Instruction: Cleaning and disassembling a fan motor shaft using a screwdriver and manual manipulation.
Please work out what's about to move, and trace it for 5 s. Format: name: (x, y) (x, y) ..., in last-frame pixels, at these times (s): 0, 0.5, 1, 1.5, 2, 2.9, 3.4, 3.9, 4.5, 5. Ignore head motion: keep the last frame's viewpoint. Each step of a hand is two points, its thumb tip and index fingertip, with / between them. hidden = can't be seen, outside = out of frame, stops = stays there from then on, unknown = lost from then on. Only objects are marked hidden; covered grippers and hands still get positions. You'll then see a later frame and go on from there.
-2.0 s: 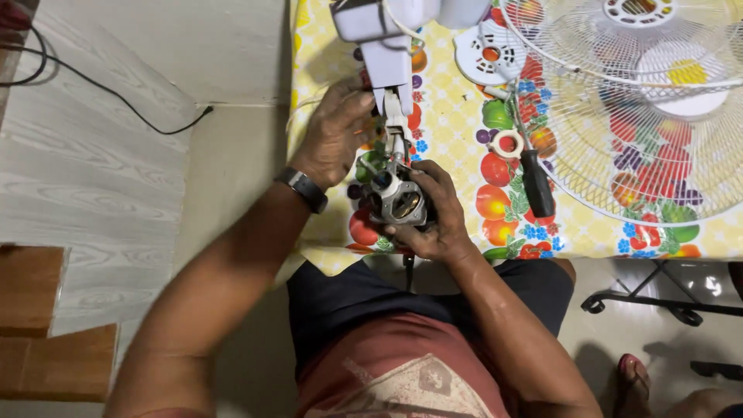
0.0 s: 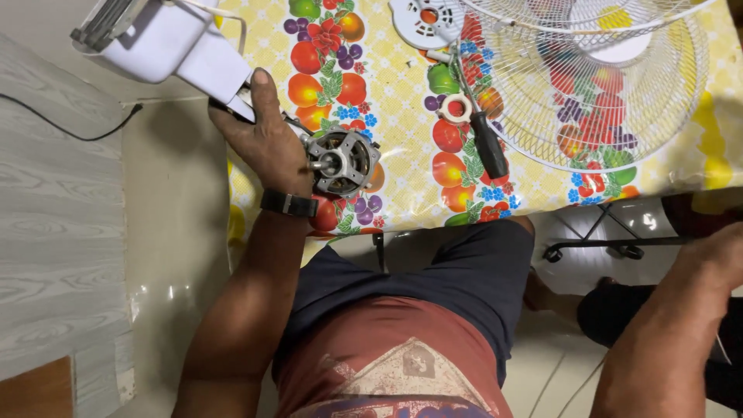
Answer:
white fan body with exposed motor: (215, 70) (217, 60) (233, 50) (237, 55) (227, 66) (227, 64) (227, 65) (254, 67) (261, 73) (261, 75)
black-handled screwdriver: (479, 128) (479, 128) (479, 128) (479, 128) (479, 128) (479, 128) (501, 153) (583, 119) (597, 128) (624, 143)
clear plastic jar of yellow oil: hidden hidden hidden (651, 165) (519, 157) (456, 138) stops
left hand: (257, 79)/(232, 80) (259, 72)/(231, 71) (272, 64)/(247, 67) (279, 71)/(241, 69) (278, 73)/(233, 79) (281, 72)/(235, 77) (271, 82)/(230, 80) (305, 84)/(253, 78) (311, 87)/(257, 80) (311, 87)/(258, 80)

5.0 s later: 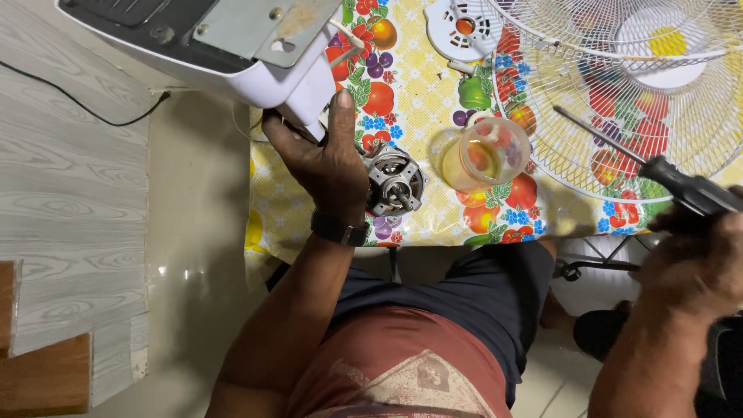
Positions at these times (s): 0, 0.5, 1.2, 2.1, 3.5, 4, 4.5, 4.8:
white fan body with exposed motor: (290, 84) (278, 88) (249, 93) (249, 101) (202, 117) (201, 113) (204, 111) (205, 108)
black-handled screwdriver: (668, 174) (703, 249) (536, 280) (507, 287) (489, 280) (492, 278) (487, 265) (501, 276)
left hand: (340, 98)/(286, 88) (327, 100)/(277, 91) (291, 111)/(262, 102) (296, 124)/(275, 108) (241, 129)/(238, 118) (243, 127)/(234, 113) (248, 120)/(231, 113) (248, 118)/(234, 113)
right hand: (729, 218)/(712, 193) outside (593, 305)/(559, 277) (556, 315)/(547, 288) (536, 308)/(523, 279) (538, 305)/(525, 278) (524, 288)/(513, 268) (559, 291)/(538, 277)

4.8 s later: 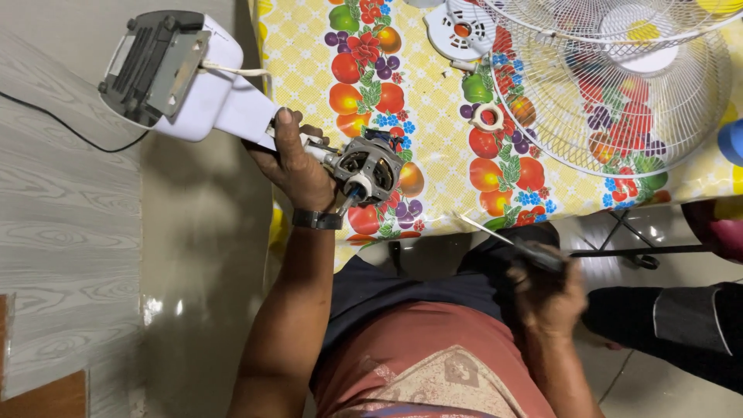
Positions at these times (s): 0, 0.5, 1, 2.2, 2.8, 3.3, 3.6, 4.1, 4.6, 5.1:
white fan body with exposed motor: (237, 107) (240, 94) (240, 100) (271, 42) (276, 26) (267, 33) (268, 34) (264, 43) (268, 38) (256, 51)
black-handled screwdriver: (525, 250) (526, 210) (521, 196) (573, 242) (548, 241) (539, 237) (540, 238) (732, 227) (731, 197) (644, 251)
left hand: (279, 113)/(261, 113) (277, 104)/(264, 106) (282, 104)/(265, 107) (330, 72)/(284, 74) (338, 59)/(286, 59) (335, 66)/(270, 69) (329, 74)/(264, 72) (321, 85)/(274, 74) (323, 83)/(276, 70) (317, 91)/(269, 80)
right hand: (578, 262)/(555, 252) (520, 213)/(543, 175) (513, 196)/(529, 164) (623, 246)/(601, 236) (568, 247)/(568, 241) (559, 241)/(563, 238) (562, 244)/(565, 241) (712, 217)/(727, 200) (724, 188)/outside (717, 229)/(687, 196)

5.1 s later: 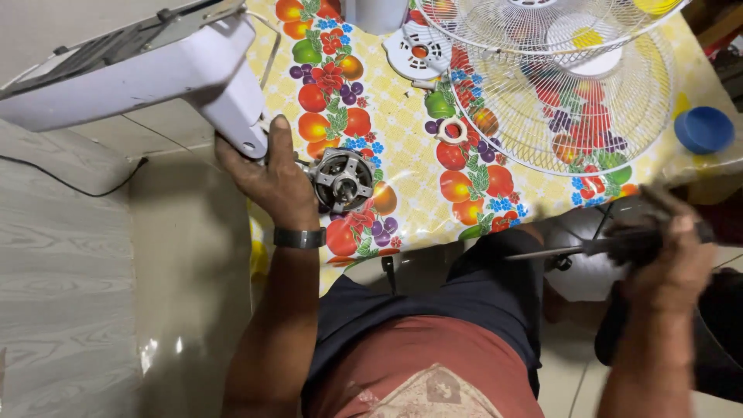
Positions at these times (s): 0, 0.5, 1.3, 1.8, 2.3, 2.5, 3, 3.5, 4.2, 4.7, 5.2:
white fan body with exposed motor: (215, 91) (215, 116) (212, 123) (223, 126) (224, 136) (228, 135) (225, 124) (222, 128) (216, 137) (211, 137) (210, 135)
black-handled screwdriver: (609, 245) (516, 244) (386, 246) (395, 233) (410, 233) (447, 235) (514, 285) (503, 264) (514, 276) (563, 243) (570, 246)
left hand: (278, 122)/(231, 116) (272, 143)/(235, 140) (261, 144)/(236, 144) (282, 145)/(240, 140) (318, 162)/(258, 147) (322, 161)/(262, 147) (323, 152)/(268, 141) (318, 155)/(265, 147) (309, 157)/(248, 153) (292, 160)/(247, 154) (289, 161)/(250, 153)
right hand: (670, 218)/(643, 188) (575, 249)/(546, 230) (364, 262)/(388, 185) (363, 251)/(383, 179) (380, 248)/(406, 181) (415, 244)/(433, 198) (566, 265)/(527, 260) (548, 249)/(517, 250) (557, 272)/(536, 266) (603, 256)/(592, 244) (605, 253)/(593, 241)

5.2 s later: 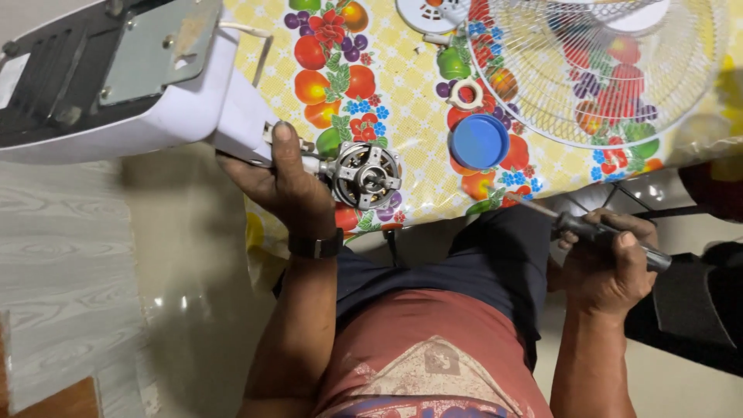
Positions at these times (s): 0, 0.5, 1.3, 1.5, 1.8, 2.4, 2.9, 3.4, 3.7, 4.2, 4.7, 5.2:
black-handled screwdriver: (586, 229) (639, 187) (488, 177) (487, 177) (511, 188) (524, 194) (540, 270) (620, 275) (611, 267) (539, 253) (540, 266) (536, 267)
round blue lid: (479, 142) (479, 142) (480, 138) (480, 139) (504, 144) (508, 144) (538, 148) stops
left hand: (279, 133)/(234, 123) (279, 132)/(235, 125) (292, 124)/(226, 121) (291, 124)/(225, 122) (290, 124)/(224, 121) (291, 125)/(223, 123) (279, 128)/(228, 126) (271, 135)/(231, 127) (271, 135)/(233, 129) (287, 129)/(225, 127) stops
right hand: (625, 238)/(612, 223) (605, 182)/(678, 138) (484, 177)/(487, 165) (485, 180)/(490, 170) (507, 191)/(519, 176) (517, 197)/(522, 178) (517, 259)/(519, 236) (598, 247)/(607, 232) (584, 246)/(594, 231) (503, 240)/(509, 212) (507, 252)/(515, 231) (505, 254)/(512, 232)

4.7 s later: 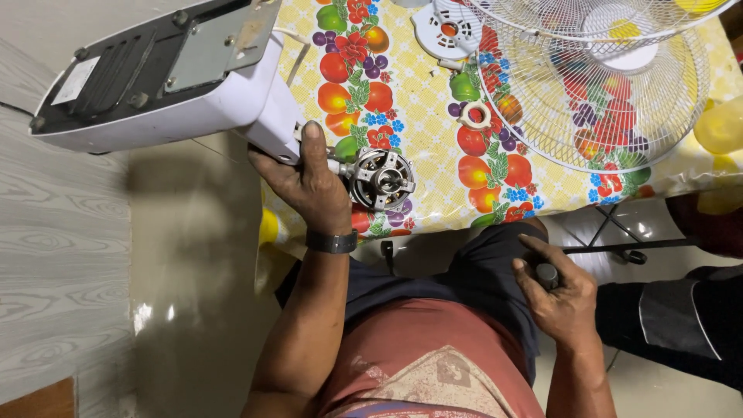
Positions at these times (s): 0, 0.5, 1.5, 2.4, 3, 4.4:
white fan body with exposed motor: (225, 100) (225, 101) (223, 101) (228, 102) (225, 106) (215, 113)
black-handled screwdriver: (544, 273) (541, 274) (592, 278) (591, 275) (589, 276) (574, 269)
left hand: (319, 128)/(261, 123) (316, 129)/(264, 124) (305, 130)/(271, 127) (317, 134)/(276, 123) (332, 144)/(286, 135) (308, 144)/(267, 136)
right hand: (514, 260)/(522, 239) (511, 261)/(518, 241) (582, 265)/(580, 251) (590, 279)/(606, 270) (587, 283)/(607, 273) (587, 295)/(594, 266)

